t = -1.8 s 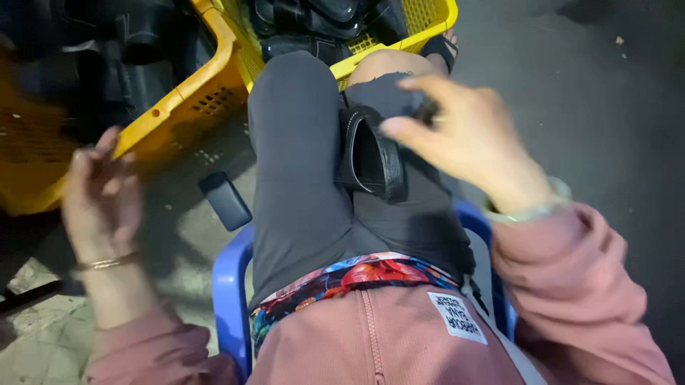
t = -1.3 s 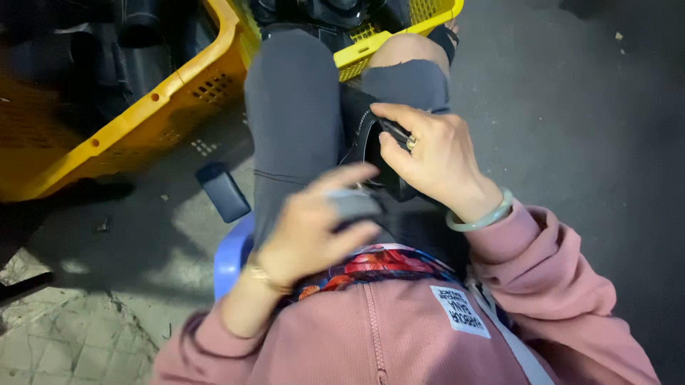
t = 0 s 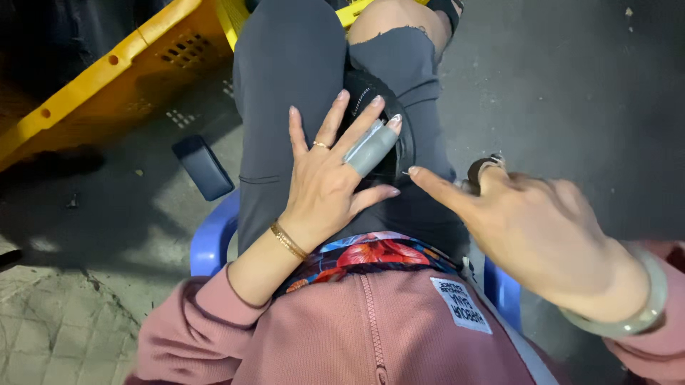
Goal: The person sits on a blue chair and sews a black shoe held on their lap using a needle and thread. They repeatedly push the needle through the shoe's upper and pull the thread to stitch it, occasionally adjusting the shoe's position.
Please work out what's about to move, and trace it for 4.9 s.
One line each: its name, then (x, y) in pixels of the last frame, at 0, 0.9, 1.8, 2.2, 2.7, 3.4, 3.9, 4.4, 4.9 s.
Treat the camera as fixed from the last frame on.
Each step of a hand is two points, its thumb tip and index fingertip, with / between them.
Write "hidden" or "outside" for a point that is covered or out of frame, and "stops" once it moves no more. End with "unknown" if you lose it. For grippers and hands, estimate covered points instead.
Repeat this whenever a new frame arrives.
wooden-handled sewing awl: (452, 184) (426, 185) (498, 256) (448, 212) (463, 199) (465, 200) (648, 142) (497, 169) (560, 193)
black thread: (262, 179) (270, 177) (339, 175) (367, 174) (335, 153) (355, 159) hidden hidden hidden
left hand: (398, 193)/(398, 123) (373, 216)/(377, 206) (365, 167)/(396, 147) (345, 178)/(335, 159) (375, 218)/(354, 236) (404, 240)/(396, 239) (359, 204)/(339, 165) (176, 28)/(208, 5) (351, 159)/(353, 161)
right hand: (499, 206)/(422, 176) (430, 200)/(432, 180) (527, 269)/(498, 243) (417, 227)/(431, 195) (428, 197)/(434, 172) (434, 205)/(405, 202) (598, 132)/(617, 79) (456, 173)/(465, 181) (496, 172)/(488, 186)

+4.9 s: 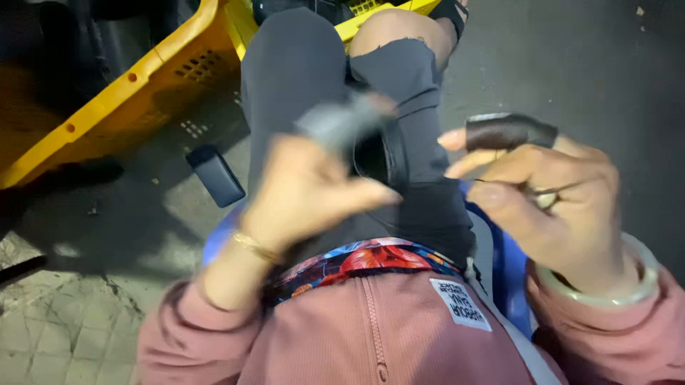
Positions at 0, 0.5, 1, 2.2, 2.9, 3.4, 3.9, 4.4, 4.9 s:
black shoe: (380, 150) (380, 150) (380, 150) (389, 129) (380, 136) (380, 136) (389, 132) (381, 138) (381, 138)
wooden-handled sewing awl: (542, 198) (487, 186) (524, 152) (455, 186) (429, 184) (409, 181) (450, 182) (496, 182) (473, 175)
black thread: hidden (329, 176) hidden (268, 190) (368, 179) (375, 198) (368, 180) (361, 162) (379, 165)
left hand: (347, 167)/(348, 169) (175, 157)/(143, 129) (197, 171)/(188, 197) (400, 199)/(397, 134) (368, 208)/(363, 198) (380, 200)/(377, 150) (400, 179)/(423, 156) (295, 156)/(290, 134) (407, 221)/(407, 217)
right hand: (479, 178)/(475, 191) (472, 197)/(451, 186) (506, 170)/(492, 134) (496, 206)/(420, 175) (440, 197)/(416, 176) (441, 201)/(411, 174) (620, 204)/(534, 221) (463, 193)/(466, 205) (436, 176)/(427, 181)

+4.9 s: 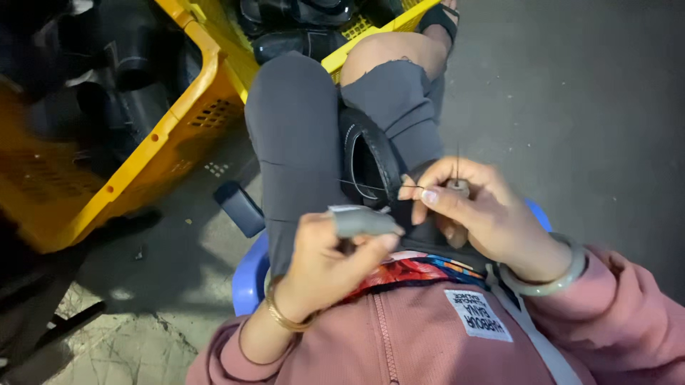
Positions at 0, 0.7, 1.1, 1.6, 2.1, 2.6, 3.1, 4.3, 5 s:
black shoe: (370, 156) (370, 156) (370, 156) (370, 156) (370, 173) (400, 151) (374, 158) (366, 151) (363, 151)
wooden-handled sewing awl: (458, 186) (470, 177) (476, 172) (489, 172) (365, 137) (451, 157) (401, 135) (409, 195) (392, 194)
black thread: (369, 187) (366, 200) (363, 199) (440, 186) (348, 191) hidden hidden (286, 222) (292, 223)
left hand: (395, 241)/(397, 236) (318, 262)/(331, 246) (215, 141)/(224, 118) (300, 174)/(294, 192) (91, 232)/(73, 226) (362, 249)/(359, 242) (192, 243)/(173, 224) (394, 212)/(376, 207) (397, 210)/(374, 228)
right hand: (422, 192)/(416, 197) (592, 93)/(589, 62) (429, 181)/(430, 184) (449, 183)/(449, 202) (357, 155)/(346, 120) (428, 153)/(411, 121) (381, 150)/(372, 124) (449, 216)/(407, 189) (425, 209)/(397, 192)

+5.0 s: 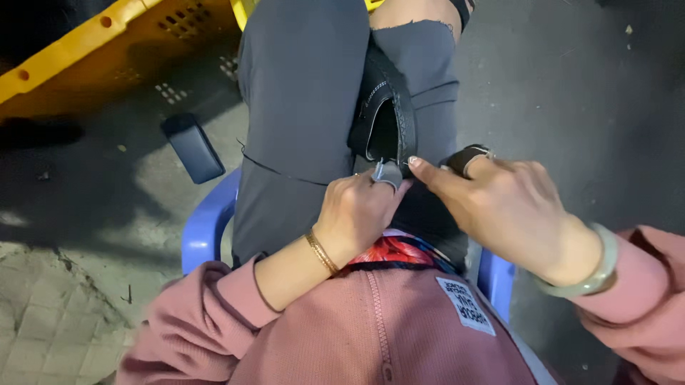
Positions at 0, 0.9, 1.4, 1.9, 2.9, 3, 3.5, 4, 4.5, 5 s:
wooden-handled sewing awl: (412, 166) (414, 166) (412, 163) (431, 171) (472, 188) (480, 185) (486, 179) (481, 177) (477, 176) (505, 185)
black thread: (284, 173) (276, 170) (331, 176) (379, 182) (343, 138) (348, 137) (358, 138) (389, 148) (419, 157) (448, 166)
left hand: (408, 184)/(378, 198) (376, 189)/(373, 183) (393, 221)/(386, 222) (398, 187)/(412, 137) (381, 185)/(362, 178) (375, 189)/(337, 209) (397, 200)/(384, 214) (412, 201)/(421, 169) (348, 145)/(374, 140) (204, 51)/(226, 90)
right hand: (443, 190)/(418, 165) (436, 185)/(423, 155) (439, 189)/(419, 158) (468, 191)/(423, 156) (433, 186)/(440, 184) (449, 178)/(448, 189) (454, 166)/(441, 168) (486, 194)/(467, 155) (452, 175)/(448, 136) (517, 129)/(517, 149)

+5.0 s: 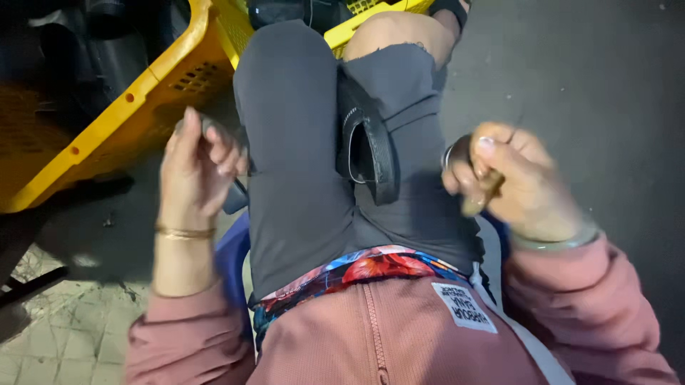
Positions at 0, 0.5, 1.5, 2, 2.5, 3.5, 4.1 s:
black shoe: (368, 137) (363, 135) (370, 114) (368, 120) (365, 108) (366, 107) (366, 118)
wooden-handled sewing awl: (478, 196) (426, 161) (432, 172) (427, 176) (425, 179) (447, 169) (457, 218)
black thread: (417, 184) (387, 78) (420, 105) (420, 108) (415, 117) (432, 118) hidden
left hand: (189, 116)/(213, 143) (392, 205)/(368, 164) (401, 209)/(384, 195) (391, 214)/(382, 182) (389, 148)/(368, 187) (388, 165)/(361, 187) (293, 194)/(276, 197)
right hand: (480, 141)/(488, 158) (392, 181)/(397, 166) (399, 174)/(415, 172) (429, 136)/(408, 174) (432, 137)/(401, 165) (421, 158)/(406, 164) (418, 236)/(412, 218)

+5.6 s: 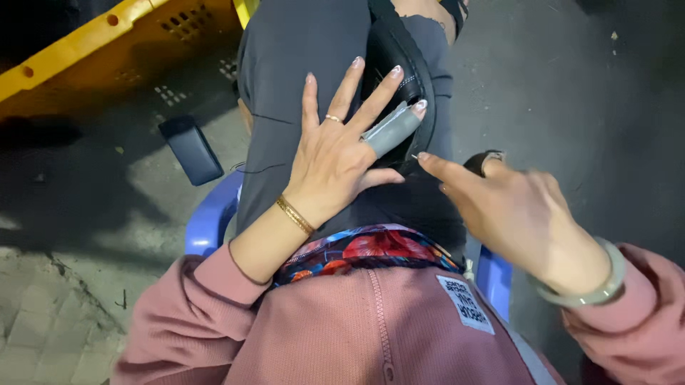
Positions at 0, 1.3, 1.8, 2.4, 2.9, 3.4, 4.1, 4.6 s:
wooden-handled sewing awl: (426, 160) hidden (507, 233) (460, 218) (496, 175) (495, 200) (428, 163) (431, 164)
black thread: (262, 168) (285, 167) (313, 149) (350, 124) (374, 138) (397, 150) (322, 150) (270, 143)
left hand: (397, 184)/(423, 107) (415, 179)/(441, 139) (337, 131)/(364, 94) (455, 256)/(448, 237) (352, 117)/(381, 105) outside (155, 90)/(109, 69) (401, 187)/(421, 108)
right hand: (445, 191)/(426, 155) (496, 219)/(445, 166) (498, 229)/(472, 218) (466, 212)/(422, 189) (474, 170)/(472, 137) (503, 165)/(504, 200) (464, 197)/(434, 153) (468, 198)/(435, 156)

